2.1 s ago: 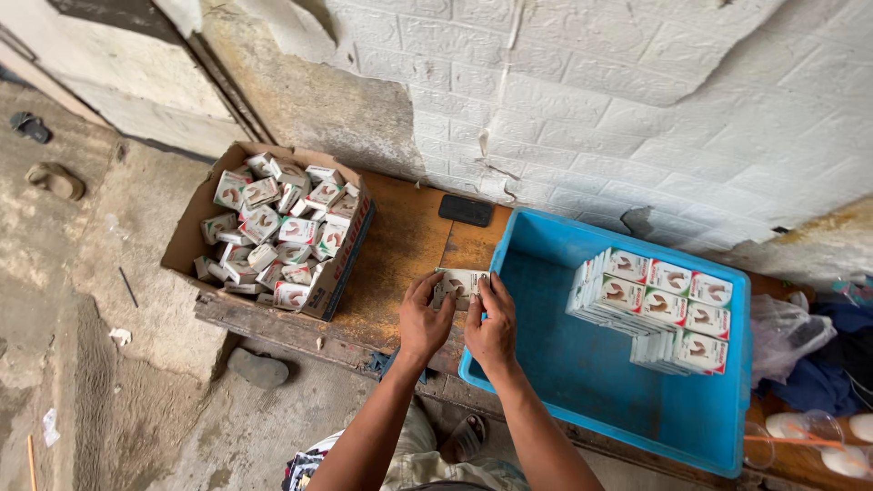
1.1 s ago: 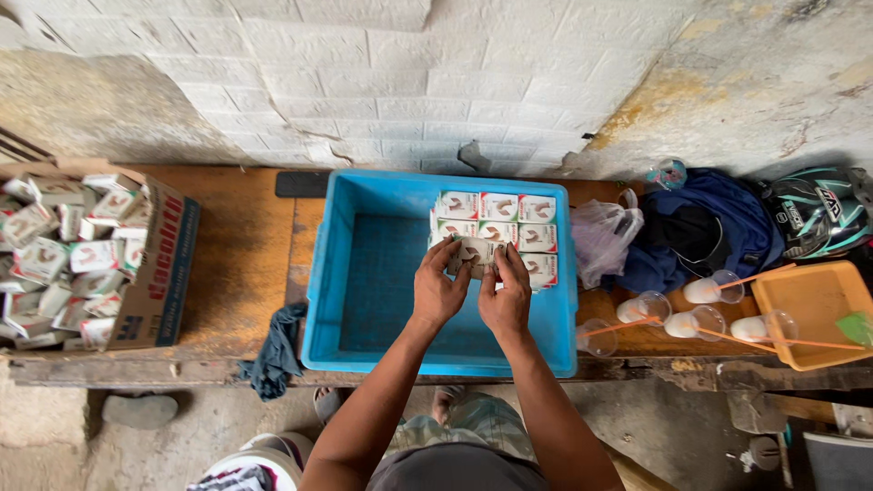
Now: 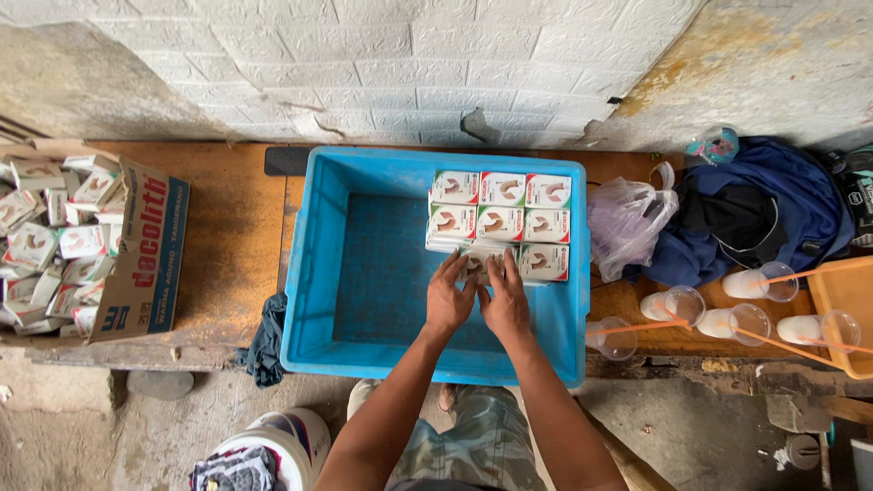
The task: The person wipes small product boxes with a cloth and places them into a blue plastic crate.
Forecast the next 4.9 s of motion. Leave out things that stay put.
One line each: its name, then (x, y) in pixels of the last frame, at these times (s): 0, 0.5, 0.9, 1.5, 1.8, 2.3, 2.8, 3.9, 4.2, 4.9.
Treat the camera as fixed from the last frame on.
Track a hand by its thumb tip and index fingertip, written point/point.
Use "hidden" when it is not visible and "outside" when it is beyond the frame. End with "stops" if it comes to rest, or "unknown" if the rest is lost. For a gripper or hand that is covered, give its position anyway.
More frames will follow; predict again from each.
left hand: (472, 278)/(466, 256) (474, 275)/(468, 259) (464, 272)/(463, 268) (477, 283)/(472, 264) (476, 285)/(474, 266) (477, 282)/(473, 268) (478, 291)/(466, 273) (477, 298)/(471, 283) (469, 299)/(463, 286) (360, 299)/(349, 290)
right hand: (481, 286)/(489, 258) (484, 284)/(481, 262) (484, 287)/(483, 265) (483, 278)/(489, 263) (487, 282)/(487, 266) (483, 284)/(484, 280) (486, 307)/(485, 283) (496, 294)/(504, 286) (493, 294)/(502, 285) (381, 285)/(383, 274)

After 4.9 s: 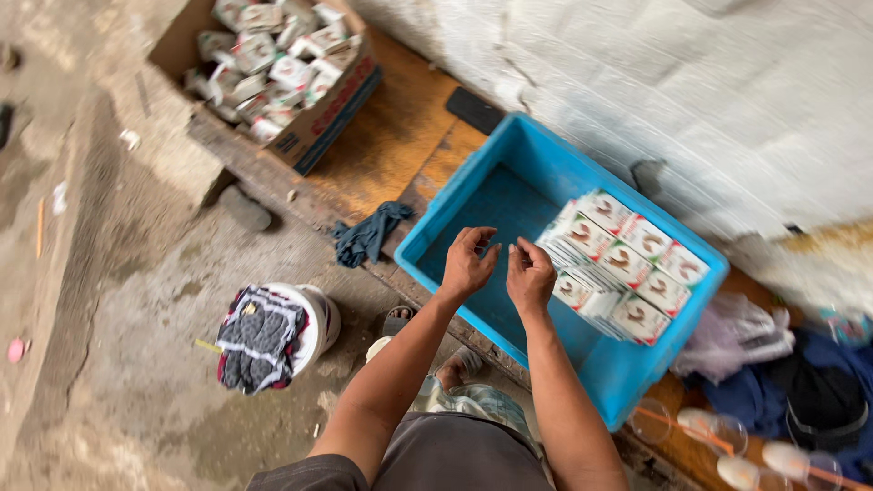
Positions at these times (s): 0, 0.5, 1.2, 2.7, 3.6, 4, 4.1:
left hand: (498, 246)/(493, 234) (347, 235)/(339, 228) (225, 176)/(214, 170) outside outside outside outside
right hand: (514, 247)/(519, 240) (374, 225)/(377, 215) (250, 150)/(253, 142) outside (300, 8)/(307, 4) outside outside

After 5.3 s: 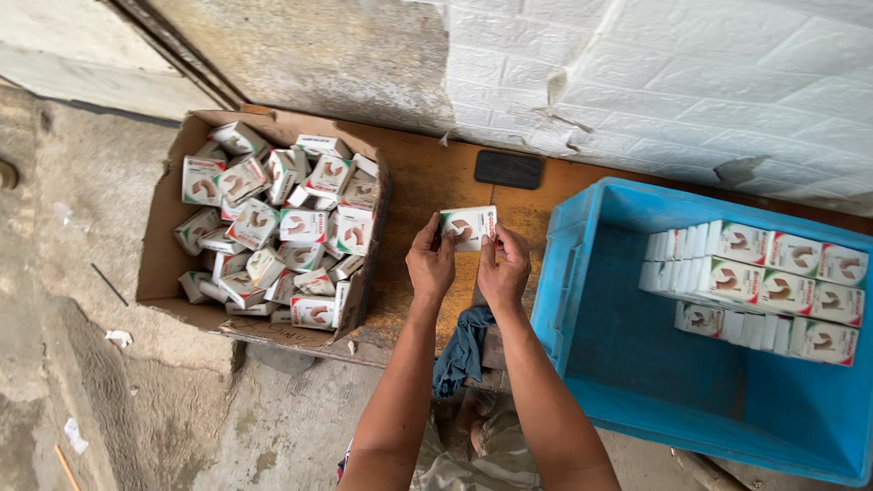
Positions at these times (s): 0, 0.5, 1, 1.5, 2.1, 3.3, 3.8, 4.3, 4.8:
small white product box: (468, 228) (486, 248) (475, 258) (455, 283) (447, 308) stops
dark blue cloth: (461, 352) (461, 352) (461, 352) (461, 352) (461, 352) (457, 355) (451, 353) (445, 347) (444, 349)
left hand: (448, 233)/(434, 215) (469, 251)/(459, 227) (464, 262)/(458, 245) (445, 284)/(442, 269) (438, 316)/(434, 299) (441, 326)/(436, 291) (439, 325)/(432, 287) stops
right hand: (487, 237)/(498, 223) (498, 261)/(516, 248) (479, 271)/(492, 257) (454, 295)/(467, 280) (448, 317)/(462, 302) (469, 330)/(474, 320) (454, 320)/(458, 310) (434, 309)/(437, 299) (426, 324)/(432, 321)

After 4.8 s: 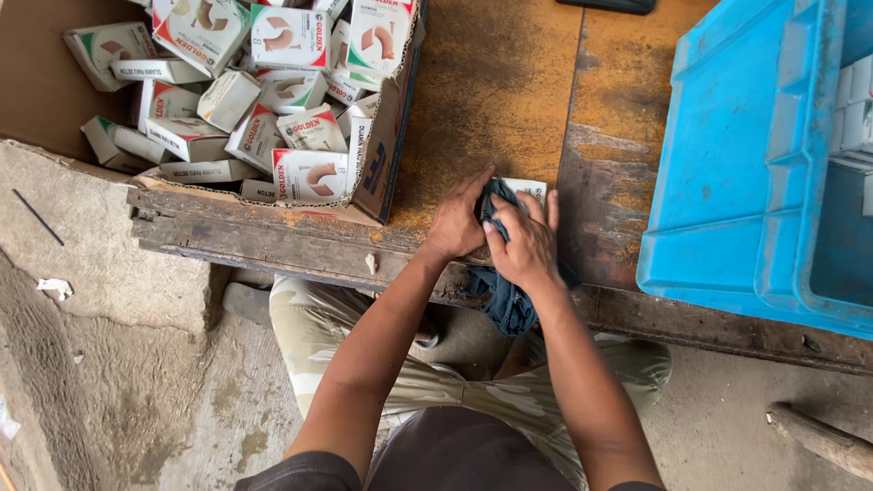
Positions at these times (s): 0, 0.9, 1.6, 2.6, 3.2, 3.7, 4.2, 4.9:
right hand: (484, 224)/(492, 219) (512, 239)/(516, 238) (493, 222)/(496, 227) (533, 232)/(538, 229) (526, 225)/(532, 226) (529, 220)/(534, 225) (515, 210)/(520, 210) (507, 238)/(512, 240)

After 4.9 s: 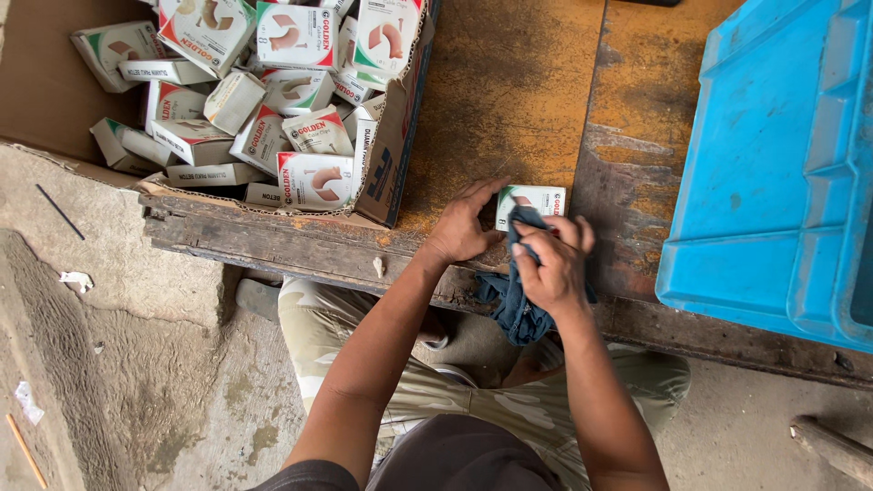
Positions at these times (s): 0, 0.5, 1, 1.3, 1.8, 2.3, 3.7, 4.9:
left hand: (501, 235)/(510, 183) (512, 233)/(522, 205) (514, 234)/(521, 202) (514, 226)/(516, 195) (514, 225)/(518, 201) (515, 223)/(517, 199) (512, 224)/(516, 201) (507, 218)/(511, 184)
right hand: (518, 246)/(523, 247) (546, 233)/(554, 231) (552, 240)/(552, 243) (559, 225)/(565, 220) (517, 215)/(524, 208) (548, 203)/(554, 205) (541, 214)/(547, 223) (569, 215)/(574, 220)

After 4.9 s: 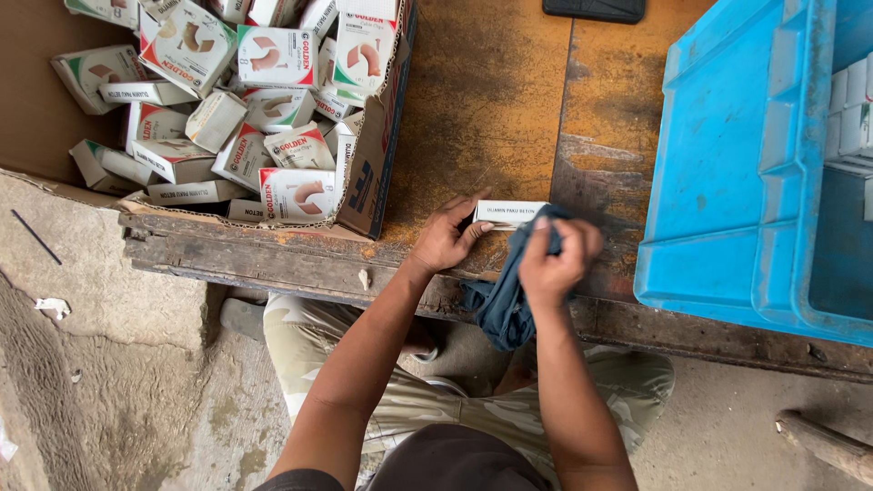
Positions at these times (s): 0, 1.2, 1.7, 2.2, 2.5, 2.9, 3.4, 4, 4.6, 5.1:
left hand: (488, 226)/(491, 193) (491, 239)/(485, 181) (492, 246)/(488, 189) (487, 233)/(487, 192) (490, 244)/(486, 192) (494, 244)/(495, 194) (489, 238)/(493, 194) (496, 228)/(493, 193) stops
right hand: (547, 221)/(552, 225) (480, 235)/(486, 216) (504, 223)/(514, 204) (472, 239)/(474, 225) (496, 219)/(505, 201) (510, 217)/(521, 199) (480, 236)/(480, 215) (529, 231)/(540, 207) (473, 237)/(477, 213) (496, 227)/(503, 205)

